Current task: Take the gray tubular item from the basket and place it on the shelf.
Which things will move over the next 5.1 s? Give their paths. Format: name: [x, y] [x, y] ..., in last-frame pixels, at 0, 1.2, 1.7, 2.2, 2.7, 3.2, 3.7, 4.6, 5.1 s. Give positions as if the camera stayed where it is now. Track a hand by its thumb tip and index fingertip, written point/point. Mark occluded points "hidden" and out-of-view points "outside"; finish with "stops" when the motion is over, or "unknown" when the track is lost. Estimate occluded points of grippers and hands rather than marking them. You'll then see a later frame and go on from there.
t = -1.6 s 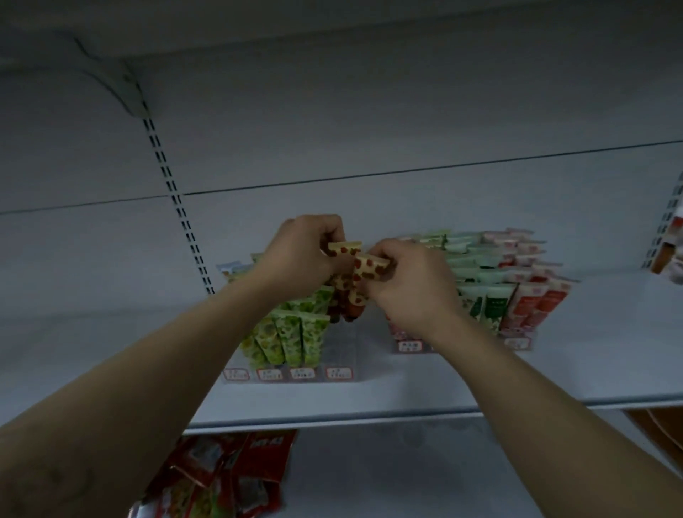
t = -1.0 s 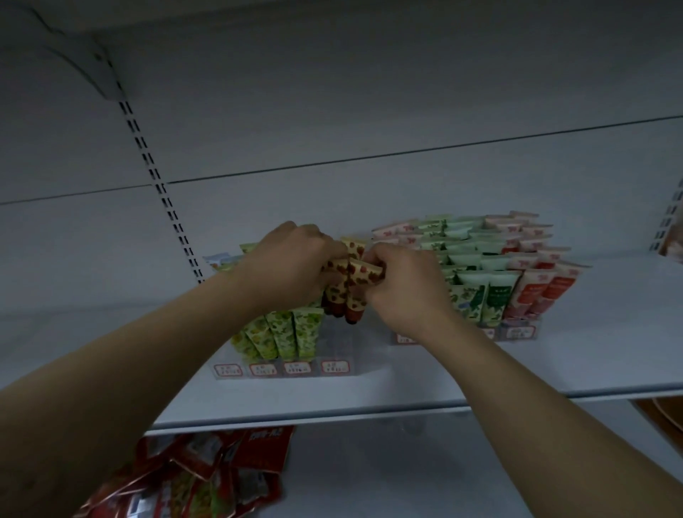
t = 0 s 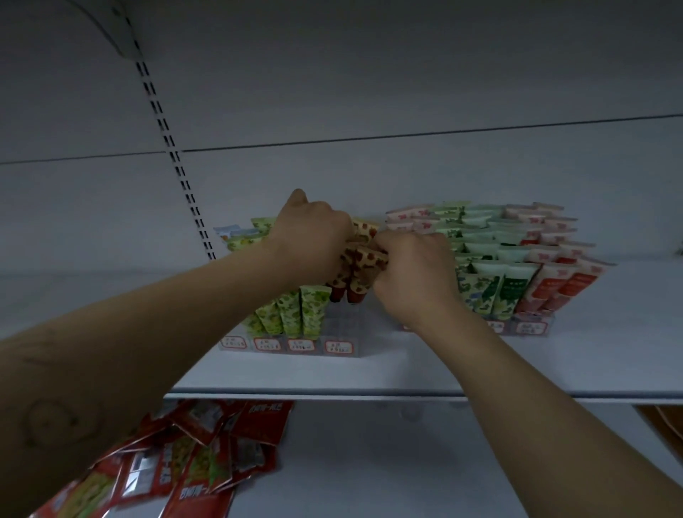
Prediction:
left hand: [341, 250]/[328, 247] [335, 252]/[321, 245] [338, 262]/[323, 245] [333, 260]/[319, 258] [328, 262]/[328, 259] [338, 248]/[325, 246] [331, 248]/[339, 240] [336, 244]/[340, 229] [317, 442]/[317, 416]
right hand: [377, 266]/[370, 262] [371, 257]/[369, 264] [371, 256]/[352, 243] [370, 255]/[352, 243] [370, 259]/[360, 257] [365, 271]/[364, 266] [362, 265]/[362, 264] [355, 271]/[352, 244] [325, 443]/[328, 390]

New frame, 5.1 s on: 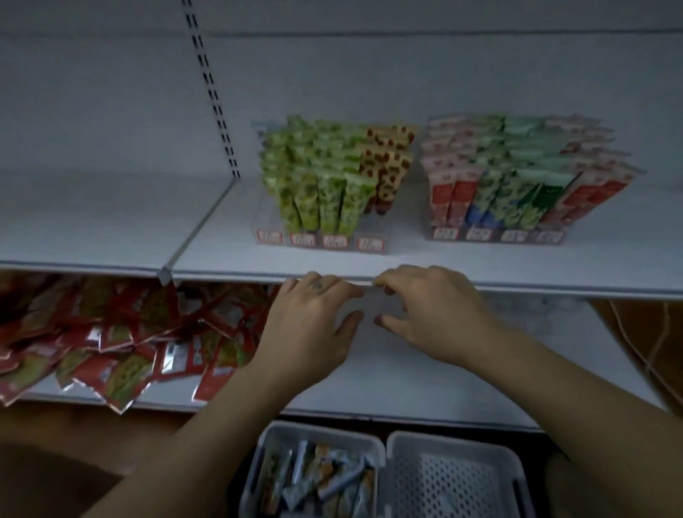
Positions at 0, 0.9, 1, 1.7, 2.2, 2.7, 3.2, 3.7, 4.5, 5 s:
cream tube with brown spots: hidden hidden hidden hidden hidden [284, 480] [296, 443] [341, 374] [385, 155] [366, 192]
cream tube with brown spots: hidden hidden hidden hidden hidden hidden [339, 476] [362, 402] [425, 175] [398, 188]
left hand: [361, 311]/[358, 294] [299, 511]/[296, 489] [288, 512]/[286, 489] [289, 491]/[293, 479] [292, 497]/[300, 495] [294, 491]/[292, 494] [294, 458]/[297, 410] [351, 383]/[347, 381] [411, 146]/[387, 128] [385, 166]/[379, 163]
right hand: [367, 312]/[367, 275] outside/[338, 502] outside/[329, 503] [338, 502]/[322, 489] outside/[307, 502] [305, 514]/[310, 497] [340, 471]/[347, 480] [355, 392]/[349, 387] [419, 165]/[438, 153] [415, 178]/[418, 171]

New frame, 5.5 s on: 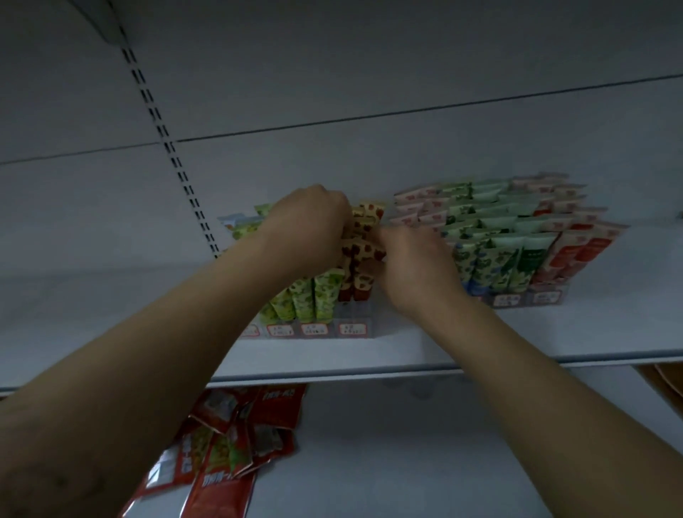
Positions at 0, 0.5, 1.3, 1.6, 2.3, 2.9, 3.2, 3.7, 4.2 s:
cream tube with brown spots: outside outside outside outside outside outside outside outside [321, 402]
cream tube with brown spots: outside outside outside outside outside outside outside outside [358, 397]
left hand: [336, 243]/[335, 233] [337, 245]/[340, 230] [316, 324]/[319, 292] [323, 461]/[323, 438] outside outside outside outside [343, 405]/[316, 402]
right hand: [378, 255]/[370, 250] [366, 269]/[360, 255] [364, 302]/[373, 248] [360, 441]/[364, 413] outside outside outside outside [341, 414]/[342, 400]

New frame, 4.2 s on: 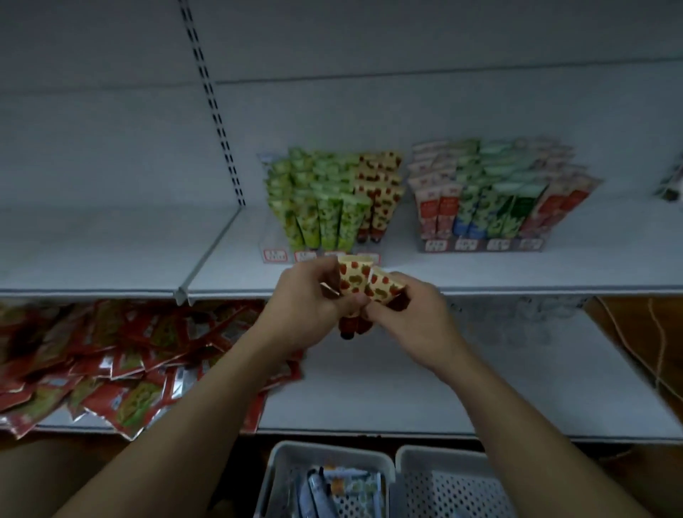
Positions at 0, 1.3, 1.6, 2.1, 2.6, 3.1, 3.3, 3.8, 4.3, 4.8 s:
cream tube with brown spots: [351, 288] [374, 208] [372, 212] [371, 208] [366, 211] [371, 203] [372, 203] [364, 212] [370, 215] [374, 220]
cream tube with brown spots: [377, 295] [396, 213] [394, 211] [392, 210] [387, 212] [385, 210] [382, 214] [383, 220] [390, 219] [389, 224]
left hand: [366, 296]/[345, 293] [374, 213]/[387, 179] [371, 214]/[388, 189] [378, 196]/[379, 185] [373, 197]/[366, 193] [372, 193]/[366, 188] [376, 198]/[364, 191] [369, 191]/[364, 193] [370, 198]/[358, 191] [374, 211]/[375, 204]
right hand: [364, 305]/[365, 293] [394, 212]/[392, 200] [392, 209]/[393, 194] [390, 210]/[391, 193] [386, 210]/[389, 207] [387, 207]/[376, 196] [389, 201]/[376, 194] [387, 218]/[383, 214] [394, 223]/[392, 220] [391, 227]/[383, 211]

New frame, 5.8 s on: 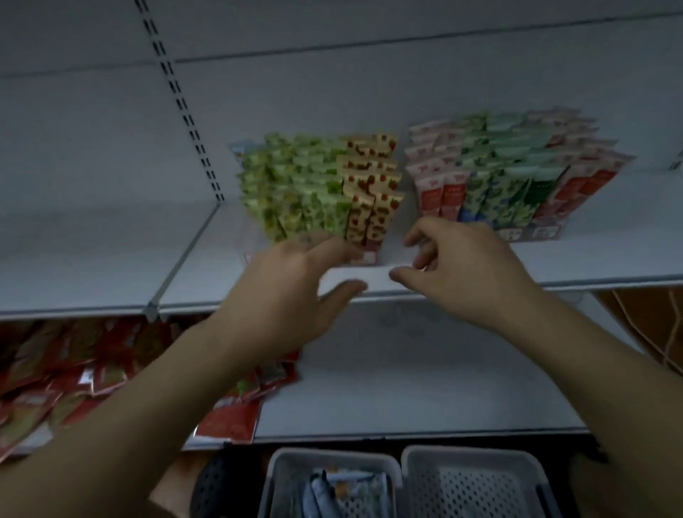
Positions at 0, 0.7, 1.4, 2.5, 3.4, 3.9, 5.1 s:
gray-blue tube with orange end: hidden hidden hidden [240, 345] [183, 151] [199, 163] [241, 174]
gray-blue tube with orange end: hidden outside outside [288, 378] [209, 148] [235, 165] [246, 169]
left hand: [364, 278]/[356, 255] outside outside [244, 346]/[233, 363] [184, 142]/[176, 137] [198, 164]/[188, 153] [238, 176]/[228, 169]
right hand: [387, 270]/[401, 242] outside outside [283, 372]/[295, 370] [205, 130]/[189, 111] [225, 147]/[230, 137] [245, 154]/[253, 145]

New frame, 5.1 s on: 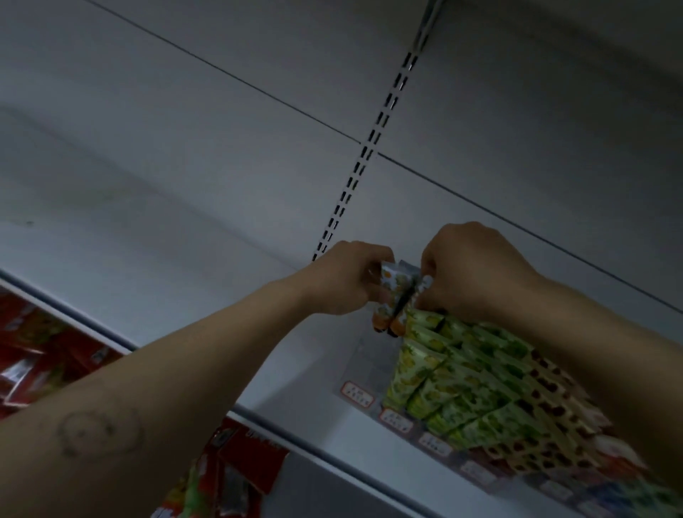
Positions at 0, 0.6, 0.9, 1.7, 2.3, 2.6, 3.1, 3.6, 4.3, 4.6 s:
gray-blue tube with orange end: [391, 294] [391, 302] [390, 301] [390, 302] [406, 310] [406, 310] hidden hidden hidden hidden
gray-blue tube with orange end: [412, 302] [411, 308] [410, 306] [407, 312] [435, 309] [435, 309] hidden hidden hidden hidden
left hand: [386, 294]/[382, 282] [396, 302]/[391, 294] [395, 301]/[389, 294] [391, 301]/[408, 284] [393, 359]/[394, 301] outside outside outside outside outside
right hand: [420, 287]/[430, 281] [413, 300]/[432, 299] [418, 295]/[429, 283] [406, 300]/[413, 287] [464, 368]/[473, 309] outside outside outside outside outside

